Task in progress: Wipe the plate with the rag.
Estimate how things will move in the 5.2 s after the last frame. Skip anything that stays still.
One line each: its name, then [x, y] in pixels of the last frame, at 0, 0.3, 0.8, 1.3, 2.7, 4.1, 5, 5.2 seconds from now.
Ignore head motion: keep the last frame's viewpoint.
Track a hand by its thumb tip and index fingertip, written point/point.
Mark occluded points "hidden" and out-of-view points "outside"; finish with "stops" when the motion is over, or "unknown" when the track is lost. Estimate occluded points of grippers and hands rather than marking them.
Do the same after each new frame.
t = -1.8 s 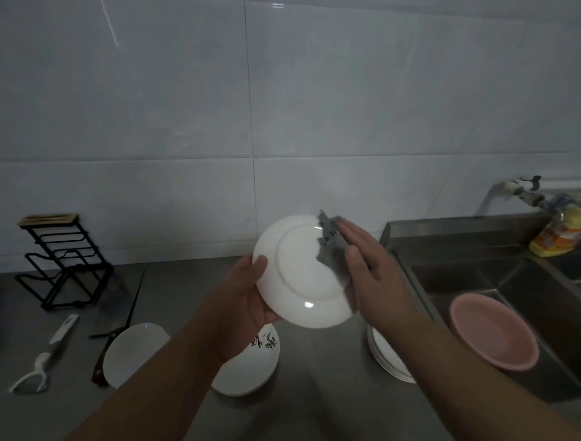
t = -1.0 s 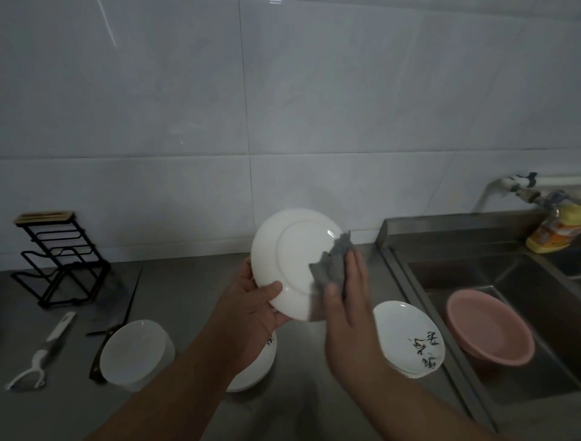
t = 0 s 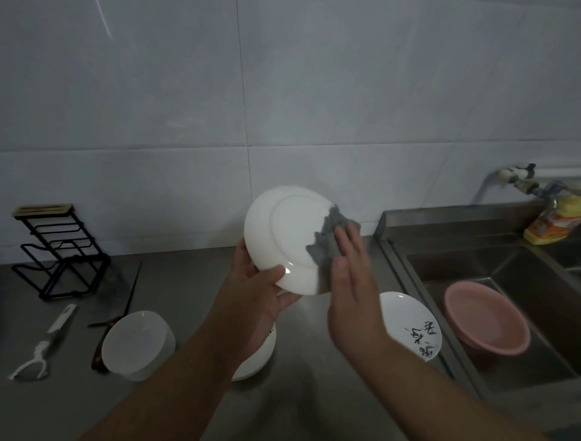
gray rag: [329, 240] [328, 227] [337, 248] hidden [436, 315] [310, 329] [283, 330] [303, 341]
white plate with black calligraphy: [294, 240] [297, 247] [309, 253] [379, 291] [406, 322] stops
white plate with black calligraphy: [252, 351] [252, 351] [252, 351] [252, 351] [252, 351] [252, 351] [239, 333] [256, 341]
left hand: [286, 267]/[275, 226] [269, 257]/[278, 232] [294, 265]/[297, 246] [346, 288]/[349, 280] [383, 325]/[365, 311] [222, 351]/[208, 341] [210, 353]/[202, 340] [226, 359]/[218, 338]
right hand: [340, 255]/[339, 225] [345, 223]/[337, 208] [331, 268]/[344, 236] [429, 269]/[422, 290] [438, 326]/[430, 312] [298, 328]/[308, 317] [272, 334]/[278, 326] [292, 344]/[295, 336]

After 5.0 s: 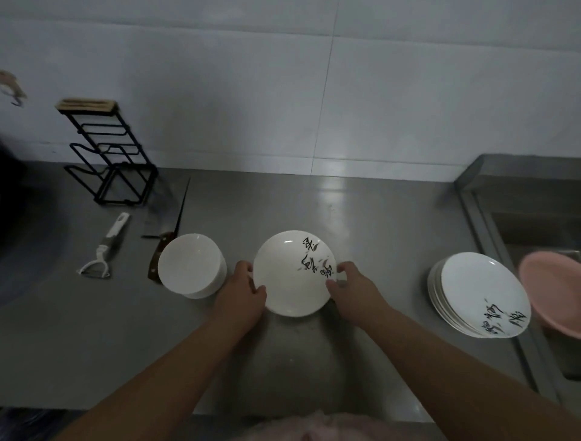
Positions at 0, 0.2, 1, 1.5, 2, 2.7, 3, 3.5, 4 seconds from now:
gray rag: [341, 276] [365, 293] [434, 371] [390, 349] [373, 353] [396, 360] [398, 364] [403, 347] [407, 365]
white plate with black calligraphy: [294, 273] [314, 285] [382, 357] [382, 360] [384, 356] stops
left hand: [262, 286]/[254, 273] [281, 297]/[272, 274] [350, 367]/[339, 347] [362, 384]/[341, 336] [359, 385]/[338, 338] [358, 386]/[338, 338] [359, 383]/[338, 337] [360, 384]/[339, 338] [370, 391]/[336, 342]
right hand: [329, 280]/[336, 271] [352, 294]/[356, 287] [422, 373]/[423, 363] [394, 389]/[384, 345] [366, 412]/[357, 356] [397, 418]/[384, 364] [392, 422]/[382, 368] [395, 386]/[390, 348] [398, 404]/[395, 361]

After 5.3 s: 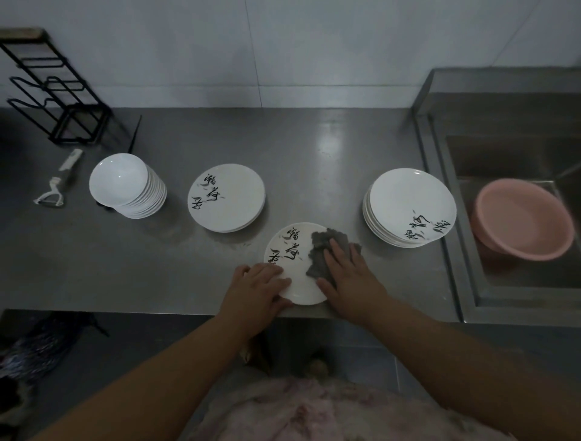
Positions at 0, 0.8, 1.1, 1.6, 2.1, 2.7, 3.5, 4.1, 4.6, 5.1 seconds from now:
gray rag: [329, 253] [328, 259] [328, 280] [324, 278] [317, 295] [332, 282] [313, 201] [285, 78] [250, 74] [270, 54]
white plate with black calligraphy: [304, 263] [302, 263] [306, 264] [303, 260] [302, 254] [300, 253] [274, 153] [254, 117] [243, 115] [251, 121]
left hand: [288, 303]/[285, 285] [289, 301]/[284, 271] [288, 300]/[286, 279] [300, 300]/[289, 278] [292, 292]/[286, 275] [279, 258]/[261, 245] [231, 134]/[223, 117] [219, 103]/[226, 79] [212, 97]/[224, 75] [208, 97]/[229, 68]
right hand: [314, 280]/[326, 254] [323, 282]/[327, 256] [307, 308]/[322, 278] [311, 304]/[315, 287] [329, 293]/[324, 292] [327, 254]/[342, 264] [322, 147]/[328, 136] [256, 110]/[301, 60] [228, 119]/[270, 53] [273, 64]/[289, 20]

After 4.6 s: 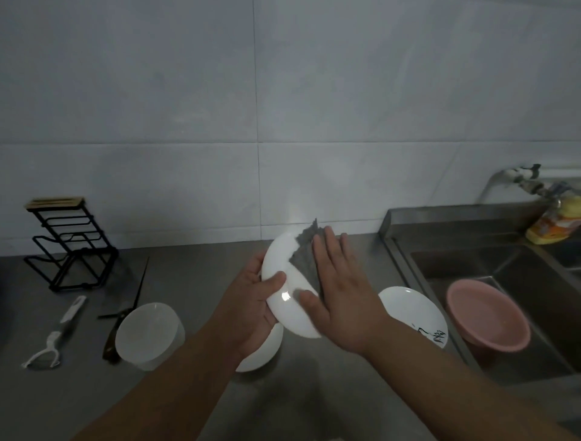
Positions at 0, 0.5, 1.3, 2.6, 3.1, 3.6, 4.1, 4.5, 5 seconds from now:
gray rag: [309, 255] [326, 245] [399, 252] [402, 254] [413, 257] [404, 266] [413, 263] [475, 302] [490, 331]
white plate with black calligraphy: [304, 282] [317, 289] [374, 267] [373, 262] [379, 247] [376, 249] [391, 251] [424, 288] [438, 306]
left hand: [284, 273]/[283, 251] [289, 278]/[294, 252] [352, 260]/[343, 239] [347, 262]/[340, 243] [363, 261]/[349, 233] [352, 264]/[344, 245] [373, 267]/[361, 247] [390, 283]/[391, 274] [392, 292]/[407, 312]
right hand: [298, 288]/[318, 238] [335, 256]/[332, 222] [408, 259]/[396, 231] [408, 268]/[403, 231] [416, 269]/[416, 234] [392, 302]/[397, 252] [409, 290]/[410, 247] [462, 265]/[471, 293] [480, 289]/[463, 308]

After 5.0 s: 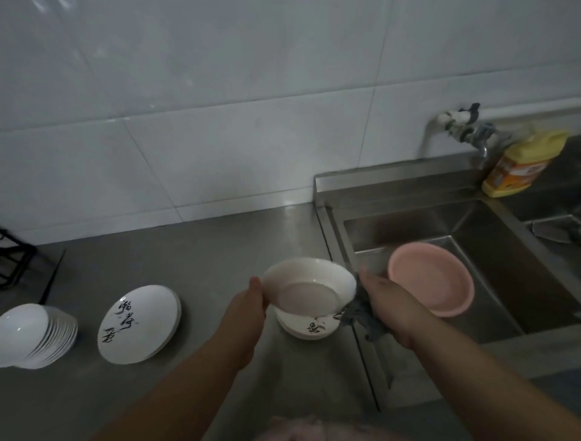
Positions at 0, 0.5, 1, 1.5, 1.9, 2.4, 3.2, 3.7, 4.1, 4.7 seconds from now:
gray rag: [363, 311] [352, 287] [346, 286] [348, 279] [290, 284] [191, 313] [199, 317] [269, 364] [267, 360] [222, 342]
white plate with black calligraphy: [308, 287] [317, 298] [314, 296] stops
white plate with black calligraphy: [138, 324] [138, 324] [138, 324] [138, 324] [138, 324] [138, 324] [160, 323] [230, 369] [227, 371] [226, 365]
left hand: [256, 276]/[272, 297] [287, 307]/[284, 296] [287, 300]/[275, 290] [284, 300]/[273, 290] [215, 310]/[205, 298] [109, 344]/[104, 336] [120, 343]/[110, 328] [195, 388]/[187, 371] [196, 391]/[186, 371] [198, 398]/[191, 357]
right hand: [356, 266]/[343, 286] [356, 307]/[346, 289] [349, 301]/[344, 286] [341, 288]/[351, 279] [275, 294]/[290, 279] [172, 312]/[195, 309] [188, 321]/[198, 306] [257, 371]/[271, 350] [258, 365]/[271, 340] [194, 392]/[220, 342]

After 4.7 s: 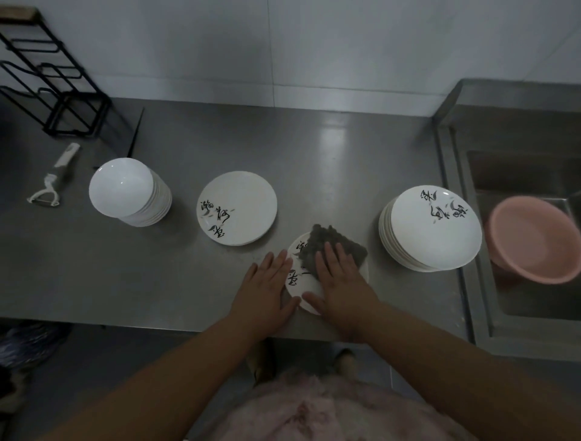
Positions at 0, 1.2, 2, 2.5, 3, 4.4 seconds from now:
gray rag: [330, 250] [320, 244] [344, 263] [347, 250] [348, 251] [345, 258]
left hand: [298, 294]/[288, 255] [298, 294]/[288, 255] [305, 300]/[294, 271] [299, 292]/[294, 283] [308, 297]/[306, 276] [309, 302]/[300, 275]
right hand: [306, 290]/[319, 249] [313, 285]/[310, 243] [330, 295]/[339, 261] [333, 276]/[347, 247] [337, 275]/[347, 246] [342, 283]/[342, 267]

